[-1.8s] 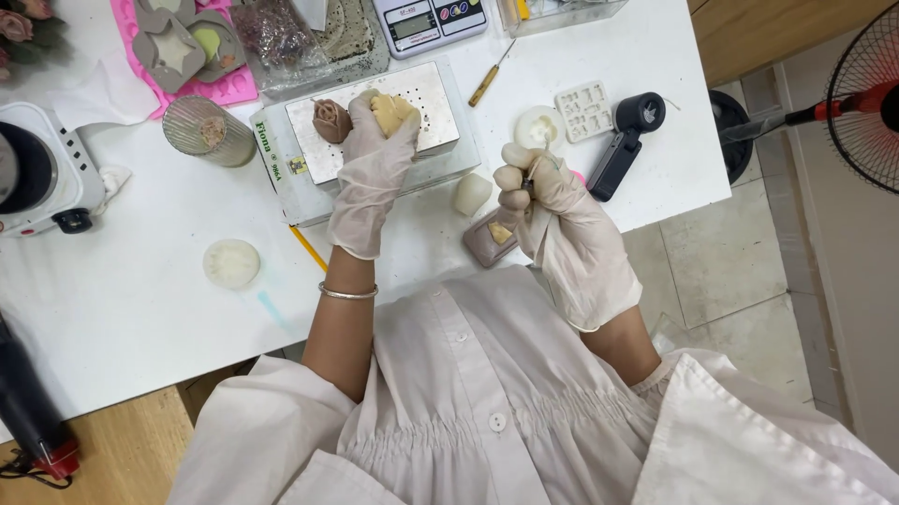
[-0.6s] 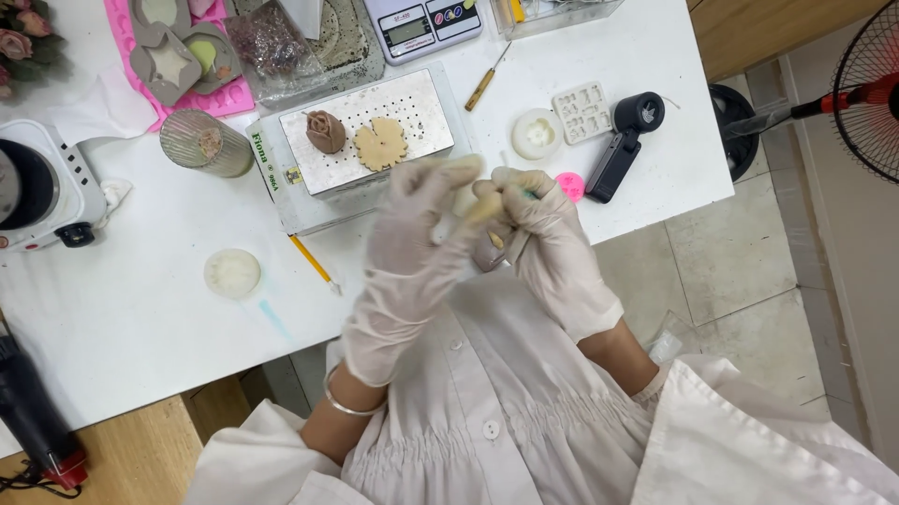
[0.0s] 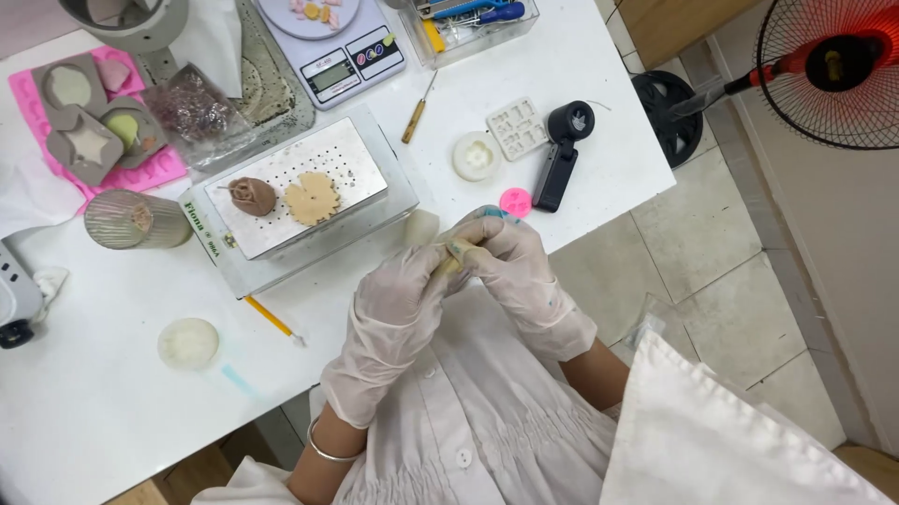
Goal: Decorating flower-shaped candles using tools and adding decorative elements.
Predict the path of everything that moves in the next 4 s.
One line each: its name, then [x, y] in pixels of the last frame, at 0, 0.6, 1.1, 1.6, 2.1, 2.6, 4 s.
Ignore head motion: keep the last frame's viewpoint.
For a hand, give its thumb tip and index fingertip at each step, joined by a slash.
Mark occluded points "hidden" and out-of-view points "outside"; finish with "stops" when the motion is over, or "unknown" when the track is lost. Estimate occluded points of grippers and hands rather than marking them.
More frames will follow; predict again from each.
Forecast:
small teal-handled scissors: hidden hidden [476, 255] [484, 234] [504, 224] [335, 279] [318, 202]
white wick with metal tab: [452, 250] [423, 263] [406, 269] [391, 274] [438, 233] hidden hidden
left hand: [446, 274]/[445, 258] [432, 284]/[431, 270] [408, 311]/[404, 293] [405, 272]/[406, 260] [416, 246]/[445, 227] [361, 234]/[383, 217] [333, 183]/[353, 156]
right hand: [462, 247]/[453, 246] [457, 239]/[453, 239] [535, 120]/[536, 111] [486, 245]/[493, 238] [507, 231]/[519, 227] [412, 292]/[404, 289] [393, 229]/[407, 226]

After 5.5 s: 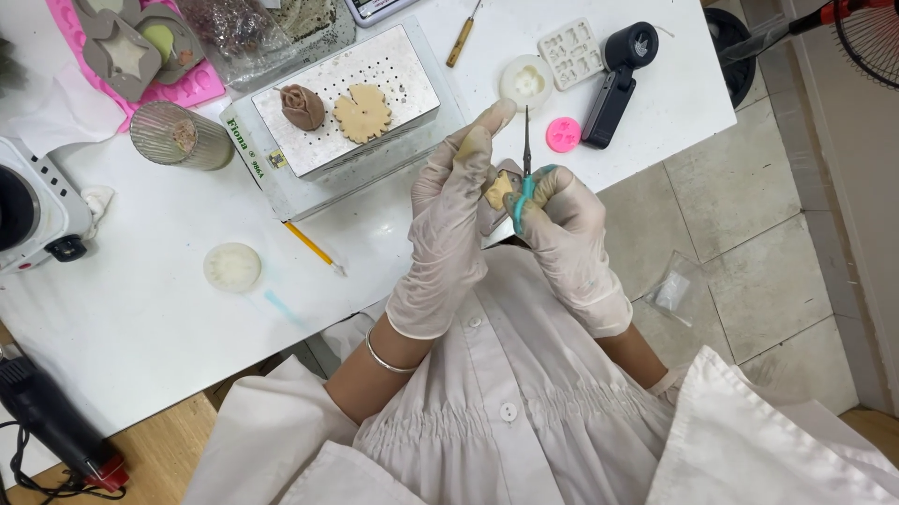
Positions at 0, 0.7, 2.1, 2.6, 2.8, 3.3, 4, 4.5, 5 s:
small teal-handled scissors: [525, 180] [509, 181] [537, 132] [544, 145] [544, 174] stops
white wick with metal tab: hidden [500, 122] [494, 129] [491, 124] [491, 130] [496, 136] [501, 143] [506, 148] [514, 151]
left hand: [476, 140]/[493, 116] [482, 143]/[495, 117] [465, 131]/[507, 113] [448, 131]/[497, 126] [461, 144]/[478, 131] [483, 154]/[468, 146] [483, 162]/[474, 158] [472, 164]/[477, 161] [483, 168]/[478, 178]
right hand: [514, 200]/[530, 207] [498, 210]/[527, 212] [524, 145]/[548, 157] [545, 160]/[554, 155] [538, 115]/[531, 124] [512, 121]/[500, 135] [512, 134]/[503, 140] [562, 107]/[491, 97] [547, 112]/[523, 127]

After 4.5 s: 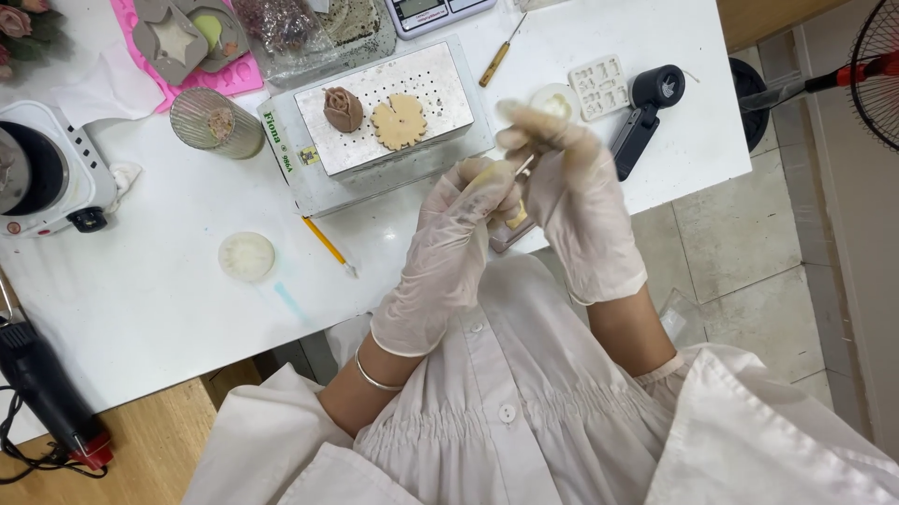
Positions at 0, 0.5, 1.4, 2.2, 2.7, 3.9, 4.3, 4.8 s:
beige daisy-shaped candle: [399, 122] [399, 122] [399, 122] [399, 122] [391, 146] [387, 152] [401, 157] [408, 148]
white wick with metal tab: [525, 164] [532, 168] [501, 188] [496, 192] [452, 164] [424, 101] [457, 106] [424, 160]
left hand: [491, 177]/[495, 175] [502, 181]/[496, 191] [469, 194]/[491, 194] [441, 210]/[392, 188] [422, 177]/[366, 126] [429, 176]/[361, 112] [453, 177]/[382, 114] [438, 167]/[390, 115]
right hand: [584, 128]/[514, 115] [566, 133]/[542, 147] [530, 178]/[502, 176] [500, 163]/[477, 148] [474, 172]/[466, 155] [443, 127]/[443, 109] [467, 159]/[471, 141] [451, 207]/[446, 184]

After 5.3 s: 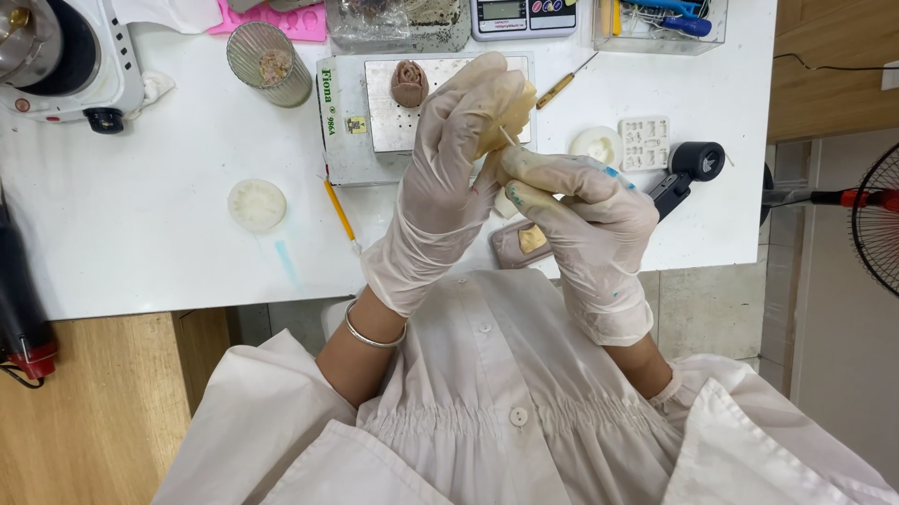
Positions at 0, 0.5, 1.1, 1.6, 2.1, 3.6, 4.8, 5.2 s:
beige daisy-shaped candle: [508, 118] [508, 123] [518, 125] [509, 154] [508, 169] [532, 174] [544, 139] [530, 168]
white wick with metal tab: [507, 136] [510, 138] [512, 145] [516, 151] hidden [527, 177] hidden hidden
left hand: [508, 150]/[505, 88] [524, 151]/[506, 85] [505, 160]/[516, 94] [508, 153]/[528, 103] [509, 159]/[533, 110] [512, 175]/[536, 124] [530, 171]/[559, 130] [530, 169]/[556, 140]
right hand: [520, 191]/[527, 172] [525, 190]/[529, 171] [521, 197]/[520, 176] [521, 170]/[533, 153] [517, 164]/[530, 158] [510, 178]/[530, 160] [524, 176]/[536, 167] [569, 172]/[545, 160]

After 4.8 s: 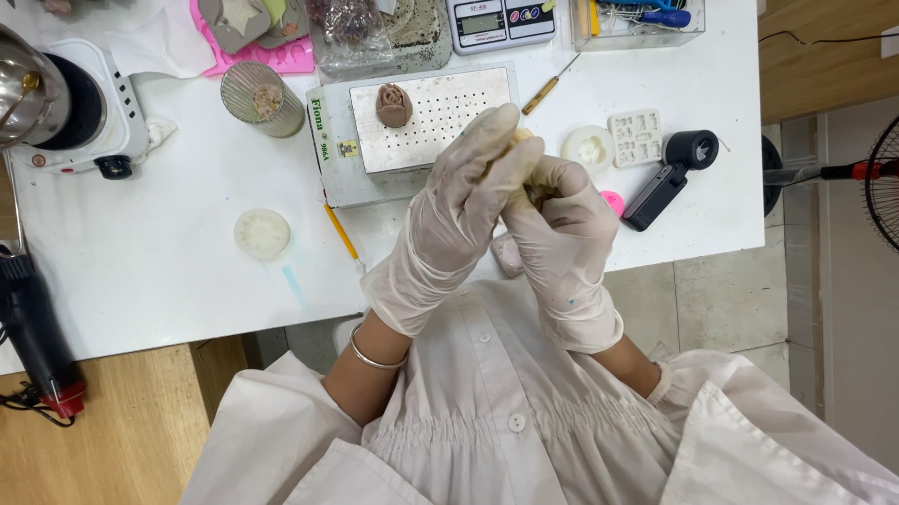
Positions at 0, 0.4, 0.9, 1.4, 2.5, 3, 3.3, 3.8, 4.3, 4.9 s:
beige daisy-shaped candle: [523, 151] [510, 181] [495, 169] [509, 168] [502, 178] [501, 176] [512, 167] [534, 150] [556, 93] [497, 132]
white wick with metal tab: hidden hidden hidden hidden hidden hidden hidden [549, 135] [574, 79] [508, 111]
left hand: [513, 183]/[533, 144] [514, 181]/[532, 153] [513, 173]/[540, 145] [482, 182]/[491, 156] [498, 183]/[502, 159] [503, 175]/[510, 159] [515, 162]/[517, 151] [519, 118]/[528, 122] [451, 145]/[492, 50] [503, 221]/[477, 81]
right hand: [508, 187]/[520, 178] [548, 183]/[526, 171] [540, 156]/[511, 148] [544, 148]/[506, 135] [520, 185]/[523, 172] [521, 180]/[519, 163] [528, 159]/[532, 151] [561, 139]/[573, 127] [619, 95]/[610, 48] [522, 96]/[521, 95]

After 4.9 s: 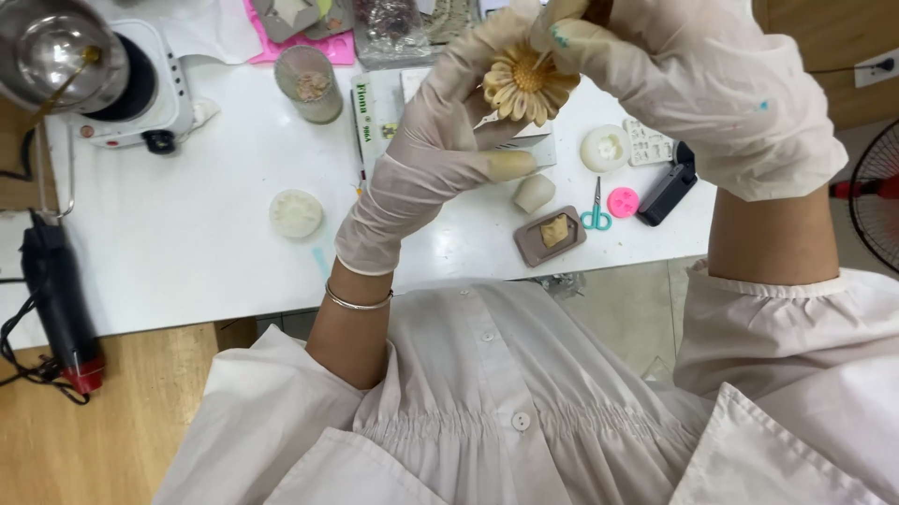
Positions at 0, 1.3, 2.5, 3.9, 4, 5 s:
beige daisy-shaped candle: [531, 80] [345, 140] [277, 242] [262, 254] [261, 235] [302, 218]
white wick with metal tab: [542, 59] [351, 141] [279, 261] [264, 271] [264, 249] [286, 172]
left hand: [532, 171]/[512, 37] [331, 185]/[303, 125] [288, 289]/[244, 219] [266, 277]/[202, 233] [263, 251]/[206, 215] [284, 243]/[239, 202]
right hand: [559, 35]/[555, 42] [347, 101]/[339, 94] [291, 259]/[284, 203] [272, 246]/[290, 207] [275, 240]/[291, 200] [328, 225]/[355, 197]

